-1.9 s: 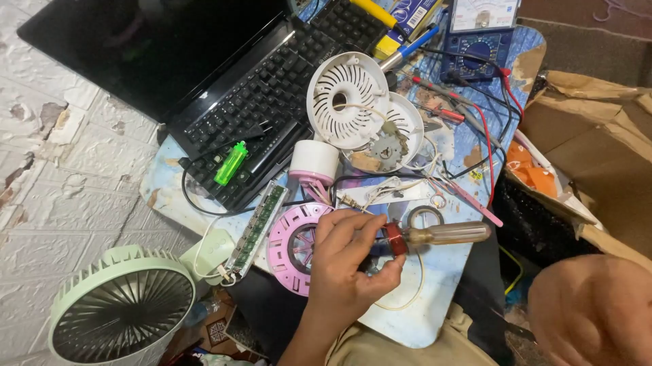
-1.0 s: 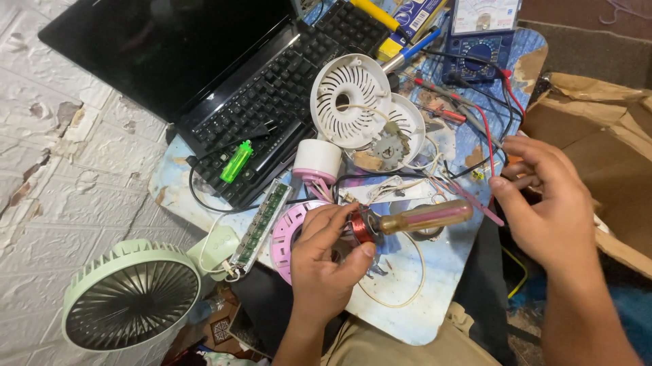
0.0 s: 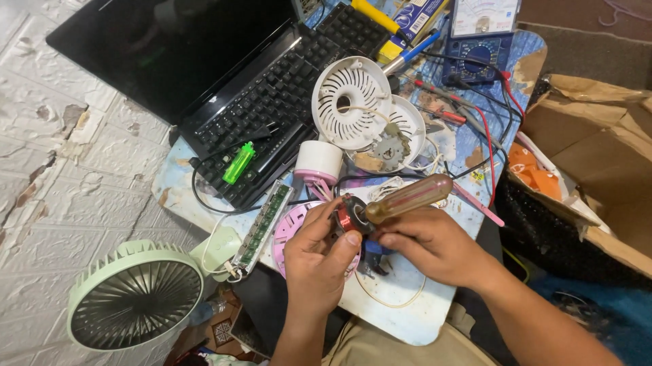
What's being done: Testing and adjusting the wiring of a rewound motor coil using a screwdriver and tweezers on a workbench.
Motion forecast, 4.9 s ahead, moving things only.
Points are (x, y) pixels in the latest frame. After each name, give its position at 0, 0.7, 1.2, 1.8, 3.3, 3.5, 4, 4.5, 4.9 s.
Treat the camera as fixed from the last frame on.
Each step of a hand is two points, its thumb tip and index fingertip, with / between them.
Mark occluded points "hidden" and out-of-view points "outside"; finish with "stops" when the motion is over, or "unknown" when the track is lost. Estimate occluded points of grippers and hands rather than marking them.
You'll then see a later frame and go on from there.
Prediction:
red copper wire coil: (351, 216) (399, 238) (418, 242) (475, 271) (511, 259) (500, 256) (484, 225) (481, 195) (464, 205)
amber-handled screwdriver: (394, 204) (428, 221) (449, 237) (502, 256) (533, 246) (526, 244) (514, 220) (509, 194) (496, 207)
left hand: (355, 231)/(351, 203) (413, 257)/(383, 221) (416, 266)/(399, 237) (409, 251)/(420, 209) (220, 180)/(232, 169) (178, 178)/(191, 165) (150, 156)/(171, 145) (254, 160)/(258, 151) (290, 177)/(254, 135)
right hand: (383, 239)/(372, 241) (409, 265)/(405, 207) (425, 262)/(423, 231) (492, 298)/(477, 258) (526, 285)/(510, 245) (513, 281)/(502, 242) (496, 245)/(490, 212) (497, 202)/(477, 185) (471, 227)/(476, 193)

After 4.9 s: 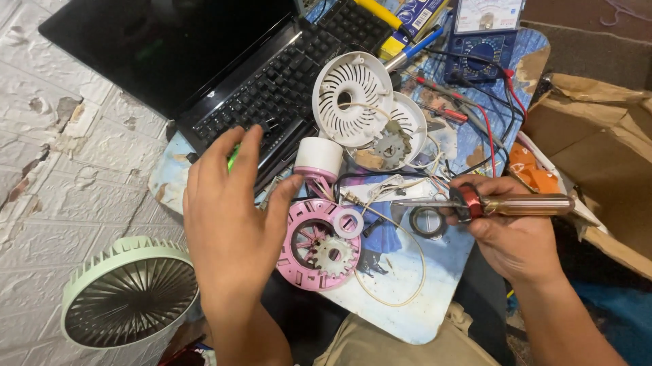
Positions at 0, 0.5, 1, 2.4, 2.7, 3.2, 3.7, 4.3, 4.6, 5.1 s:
red copper wire coil: (468, 203) (455, 213) (442, 217) (411, 227) (420, 237) (427, 247) (434, 243) (443, 253) (445, 261) (445, 266)
amber-handled screwdriver: (500, 205) (488, 212) (475, 214) (443, 209) (453, 221) (461, 231) (465, 220) (478, 230) (482, 237) (487, 248)
left hand: (293, 173)/(256, 130) (234, 188)/(223, 183) (428, 254)/(409, 213) (423, 248)/(408, 201) (433, 263)/(413, 209) (441, 273)/(422, 217) (437, 260)/(420, 218) (451, 276)/(425, 227) (458, 287)/(428, 231) (463, 296)/(429, 235)
right hand: (475, 226)/(480, 191) (461, 239)/(466, 199) (461, 244)/(451, 207) (448, 249)/(430, 184) (442, 253)/(424, 212) (450, 265)/(432, 222) (448, 248)/(460, 173) (462, 262)/(490, 173) (466, 274)/(492, 180) (471, 280)/(486, 187)

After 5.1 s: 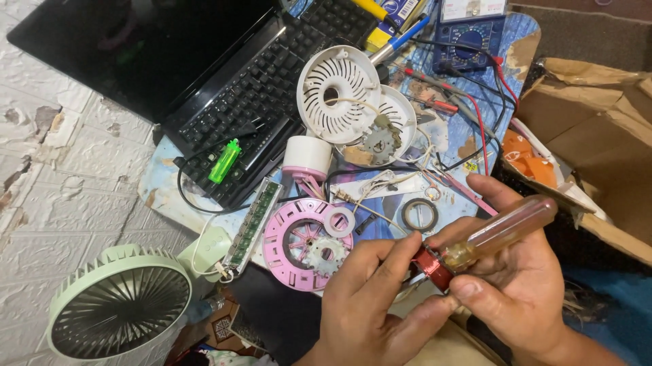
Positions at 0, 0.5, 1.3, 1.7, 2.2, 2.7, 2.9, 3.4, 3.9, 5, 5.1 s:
red copper wire coil: (432, 267) (423, 254) (403, 235) (405, 234) (403, 235) (412, 240) (411, 240) (409, 246) (416, 247) stops
amber-handled screwdriver: (474, 247) (467, 245) (443, 244) (448, 238) (448, 249) (459, 248) (458, 248) (458, 258) (463, 252) (464, 244) (464, 244)
left hand: (450, 298)/(414, 237) (437, 284)/(410, 224) (398, 235)/(407, 213) (400, 249)/(404, 203) (406, 252)/(410, 213) (414, 270)/(413, 211) (413, 268)/(412, 212) (408, 265)/(415, 222) (419, 280)/(417, 216) (425, 274)/(413, 216) (425, 272)/(412, 215)
right hand: (458, 281)/(473, 183) (448, 268)/(434, 233) (419, 253)/(415, 228) (425, 250)/(420, 224) (426, 259)/(419, 230) (433, 259)/(424, 229) (431, 262)/(424, 231) (429, 272)/(424, 241) (439, 269)/(430, 238) (449, 265)/(430, 233) (447, 263)/(430, 234)

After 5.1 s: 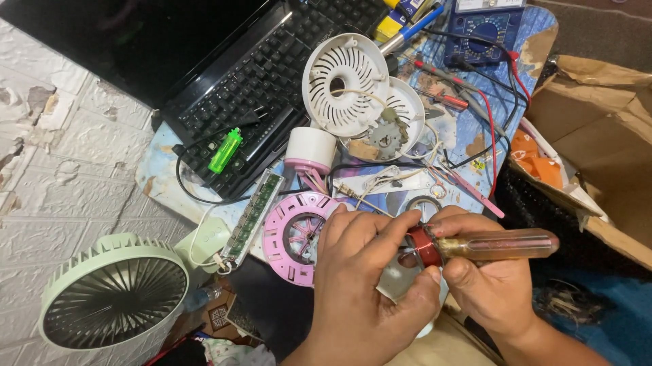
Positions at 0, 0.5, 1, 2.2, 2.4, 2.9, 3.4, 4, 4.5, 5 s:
red copper wire coil: (425, 247) (425, 243) (426, 241) (470, 212) (472, 210) (470, 209) (464, 210) (464, 212) (458, 208) (438, 213)
amber-handled screwdriver: (474, 246) (469, 234) (466, 227) (506, 213) (508, 212) (504, 210) (498, 211) (499, 213) (492, 209) (472, 213)
left hand: (433, 275)/(421, 215) (436, 274)/(412, 211) (424, 265)/(403, 215) (290, 253)/(310, 208) (306, 226)/(321, 207) (290, 212)/(298, 202) (241, 228)/(241, 216) (168, 216)/(174, 210) (222, 235)/(220, 215) (342, 248)/(347, 221)
right hand: (455, 266)/(437, 234) (455, 257)/(436, 219) (442, 261)/(433, 211) (478, 238)/(489, 198) (480, 236)/(491, 196) (478, 233)/(487, 197) (472, 233)/(481, 197) (472, 233)/(482, 198) (467, 229)/(474, 196) (448, 235)/(457, 199)

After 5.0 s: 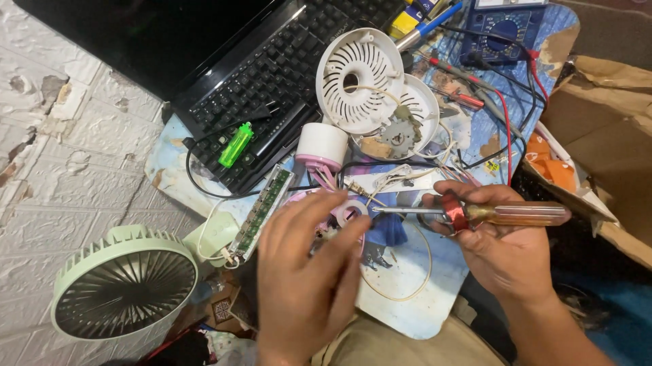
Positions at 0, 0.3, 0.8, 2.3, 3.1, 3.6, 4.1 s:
red copper wire coil: (453, 213) (446, 224) (447, 228) (436, 253) (436, 245) (435, 256) (436, 259)
amber-handled screwdriver: (489, 215) (482, 221) (487, 229) (480, 245) (477, 233) (478, 243) (480, 239)
left hand: (357, 247)/(364, 219) (435, 253)/(433, 227) (433, 251)/(428, 227) (413, 244)/(418, 234) (432, 275)/(421, 218) (436, 284)/(414, 235) (432, 284)/(411, 235)
right hand: (464, 236)/(474, 200) (458, 249)/(461, 207) (469, 264)/(458, 214) (469, 272)/(448, 233) (471, 247)/(448, 232) (478, 261)/(452, 240) (474, 257)/(457, 228)

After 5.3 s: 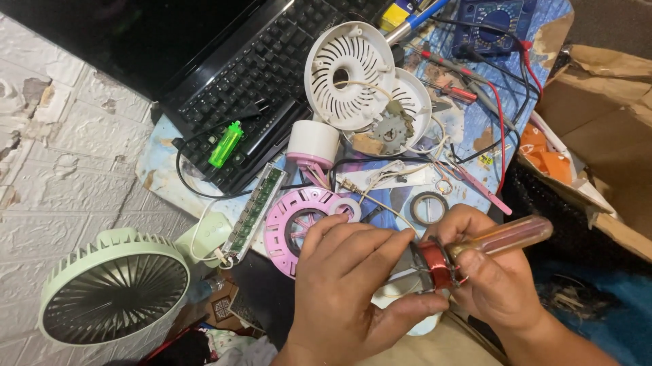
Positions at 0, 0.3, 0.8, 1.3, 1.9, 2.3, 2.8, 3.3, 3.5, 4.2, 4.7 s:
left hand: (446, 304)/(413, 239) (442, 300)/(411, 243) (440, 294)/(410, 249) (422, 284)/(406, 254) (423, 280)/(407, 248) (430, 285)/(405, 259) (431, 284)/(405, 266) (430, 285)/(404, 276) (429, 287)/(406, 272) (449, 297)/(421, 246) (445, 293)/(420, 249)
right hand: (465, 256)/(445, 243) (460, 260)/(440, 247) (457, 261)/(443, 253) (452, 262)/(439, 254) (458, 260)/(443, 254) (458, 262)/(443, 256) (458, 261)/(437, 258) (459, 261)/(438, 258) (459, 264)/(437, 260) (453, 265)/(443, 255) (453, 265)/(443, 256)

